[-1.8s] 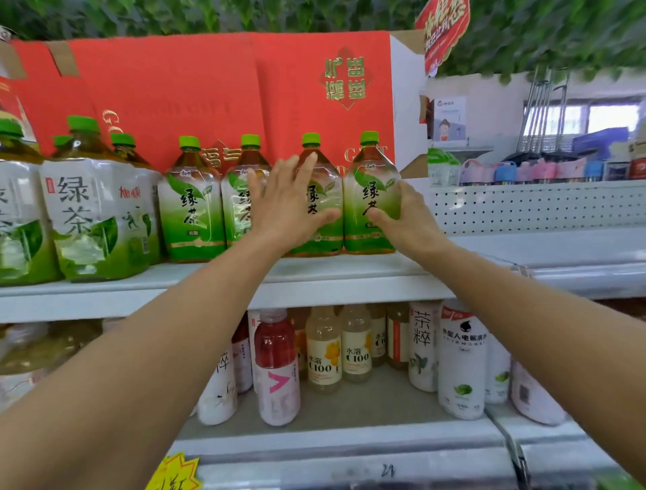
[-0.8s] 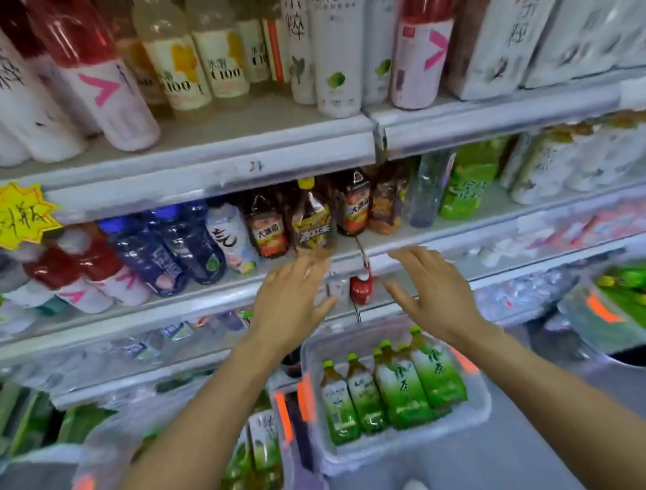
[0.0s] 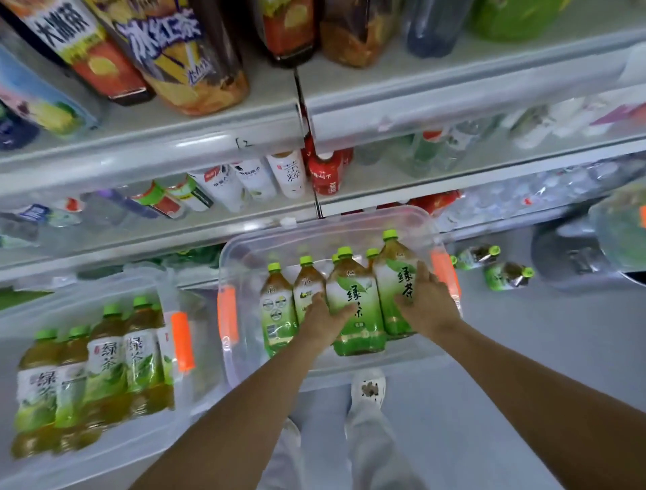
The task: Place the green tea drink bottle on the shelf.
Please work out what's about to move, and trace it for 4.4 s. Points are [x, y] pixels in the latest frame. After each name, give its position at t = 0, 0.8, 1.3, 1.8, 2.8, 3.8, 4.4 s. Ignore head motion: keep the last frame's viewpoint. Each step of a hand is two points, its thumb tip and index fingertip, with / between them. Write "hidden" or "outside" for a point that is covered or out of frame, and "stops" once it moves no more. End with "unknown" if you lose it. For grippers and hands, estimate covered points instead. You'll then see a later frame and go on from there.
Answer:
green tea bottle with green cap: [354, 305] [313, 313] [299, 311] [164, 276] hidden hidden hidden
green tea bottle with green cap: [401, 283] [381, 293] [361, 301] [273, 275] hidden hidden hidden
left hand: [357, 303]/[317, 292] [327, 302]/[293, 306] [314, 300]/[286, 292] [107, 303]/[142, 252] unknown
right hand: [398, 296]/[423, 264] [368, 294]/[388, 301] [341, 300]/[374, 294] [204, 314]/[279, 254] unknown

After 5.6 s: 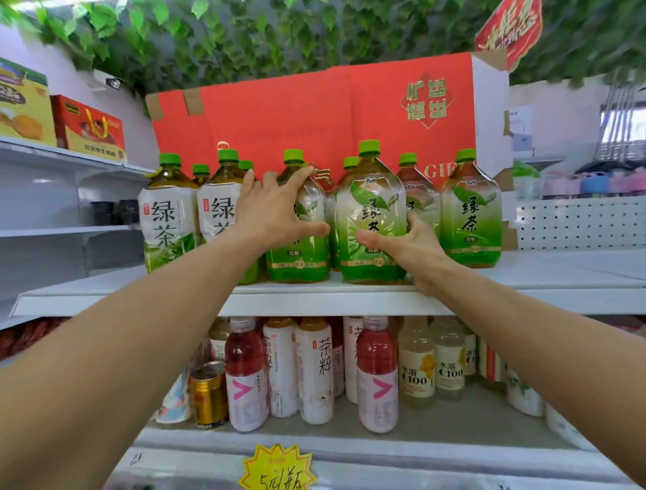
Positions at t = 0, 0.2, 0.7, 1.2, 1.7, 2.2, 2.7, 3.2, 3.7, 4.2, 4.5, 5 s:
green tea bottle with green cap: [371, 218] [361, 219] [357, 218] [399, 206] stops
left hand: [332, 225]/[310, 162] [329, 226]/[307, 163] [327, 223]/[304, 161] [366, 318]/[338, 255] outside outside outside outside outside outside outside outside
right hand: [353, 232]/[391, 205] [344, 232]/[382, 201] [338, 235]/[380, 199] [389, 298]/[410, 246] outside outside outside outside outside outside outside outside

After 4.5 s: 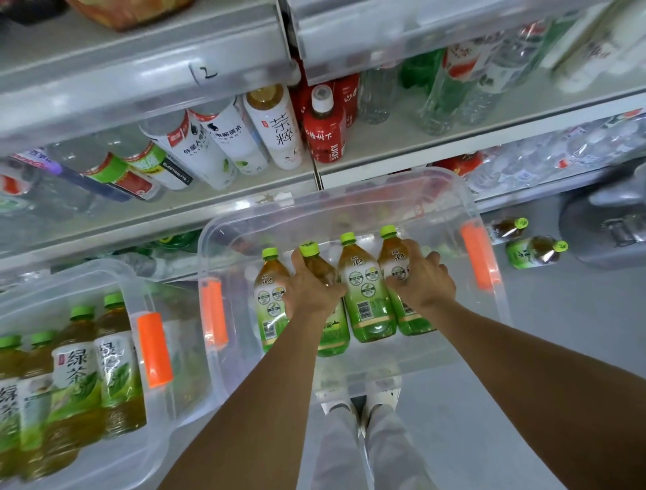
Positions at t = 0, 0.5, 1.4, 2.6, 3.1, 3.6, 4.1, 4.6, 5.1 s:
green tea bottle with green cap: [324, 299] [321, 297] [183, 427] hidden hidden hidden hidden hidden hidden
green tea bottle with green cap: [406, 283] [405, 280] [425, 282] hidden hidden hidden hidden hidden hidden
left hand: [346, 287]/[302, 252] [339, 284]/[297, 254] [236, 238]/[172, 166] unknown
right hand: [387, 277]/[406, 241] [381, 281]/[416, 239] [419, 262]/[417, 163] unknown

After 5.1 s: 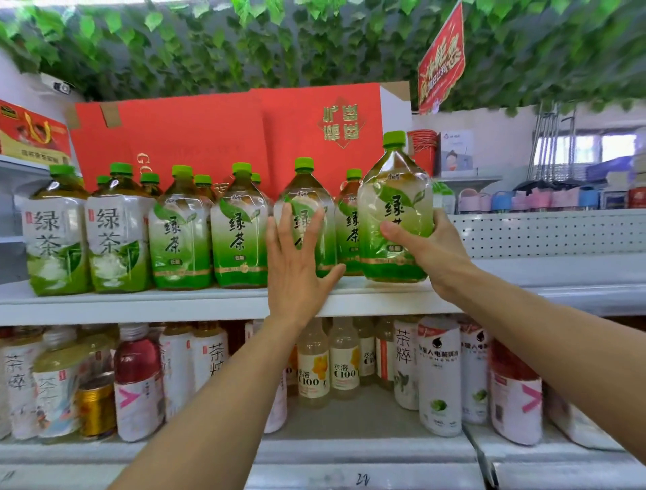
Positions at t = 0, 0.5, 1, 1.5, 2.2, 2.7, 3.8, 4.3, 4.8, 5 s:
green tea bottle with green cap: [396, 212] [376, 225] [370, 223] [396, 213] stops
green tea bottle with green cap: outside outside outside outside outside outside outside outside [433, 408] [401, 321]
green tea bottle with green cap: outside outside outside outside outside outside outside outside [634, 393] [591, 253]
left hand: [342, 265]/[315, 207] [340, 264]/[316, 211] [340, 265]/[314, 214] [440, 404]/[392, 343] outside outside outside outside [468, 366]/[415, 341] [426, 270]/[374, 270]
right hand: [379, 226]/[406, 211] [363, 234]/[386, 222] [356, 237]/[392, 224] [464, 412]/[460, 362] outside outside outside outside [624, 356]/[571, 348] [582, 227]/[553, 225]

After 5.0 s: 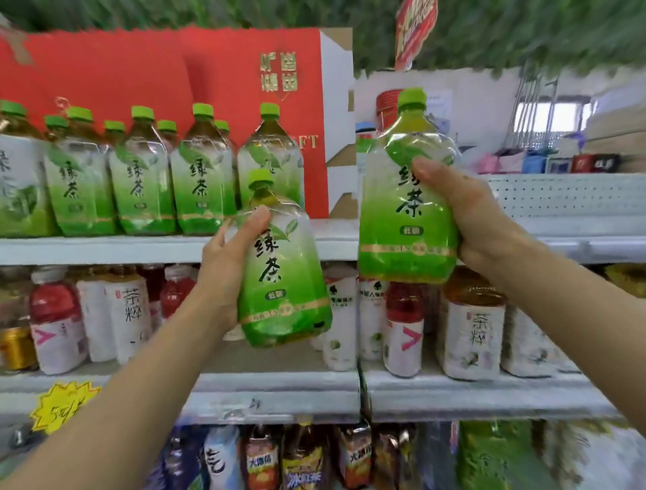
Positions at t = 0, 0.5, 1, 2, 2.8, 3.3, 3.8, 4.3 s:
green tea bottle with green cap: [278, 263] [283, 234] [281, 232] [290, 229] [344, 165] [337, 172] [338, 168] hidden
green tea bottle with green cap: [409, 194] [349, 171] [334, 176] [319, 130] [319, 130] [319, 130] [319, 130] hidden
left hand: [276, 211]/[260, 216] [274, 182]/[275, 200] [271, 185]/[273, 201] [280, 175]/[271, 189] [302, 212]/[269, 163] [294, 210]/[273, 167] [308, 265]/[282, 223] [342, 480]/[328, 426]
right hand: [406, 169]/[402, 171] [335, 157]/[367, 145] [325, 165]/[350, 151] [297, 194]/[311, 188] [327, 177]/[355, 162] [321, 185]/[336, 175] [347, 256]/[362, 211] outside/[391, 439]

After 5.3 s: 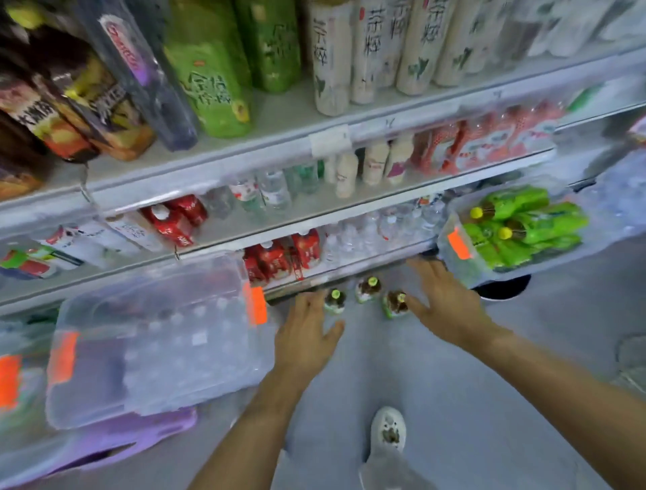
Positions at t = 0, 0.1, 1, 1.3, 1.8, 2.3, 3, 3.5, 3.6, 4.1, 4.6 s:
green tea bottle with green cap: hidden [306, 312] [306, 312] [309, 312] [326, 319] [337, 289] outside hidden hidden hidden hidden
green tea bottle with green cap: [334, 300] [334, 300] [334, 300] [333, 297] [352, 290] [446, 257] outside hidden hidden hidden hidden
left hand: [340, 318]/[324, 286] [358, 329]/[342, 302] [319, 325]/[294, 312] [317, 321]/[298, 312] [339, 324]/[314, 315] [341, 288]/[310, 247] unknown
right hand: [406, 295]/[410, 262] [418, 307]/[420, 280] [334, 317]/[345, 288] [334, 313]/[340, 295] [352, 312]/[363, 294] [401, 248]/[394, 210] unknown

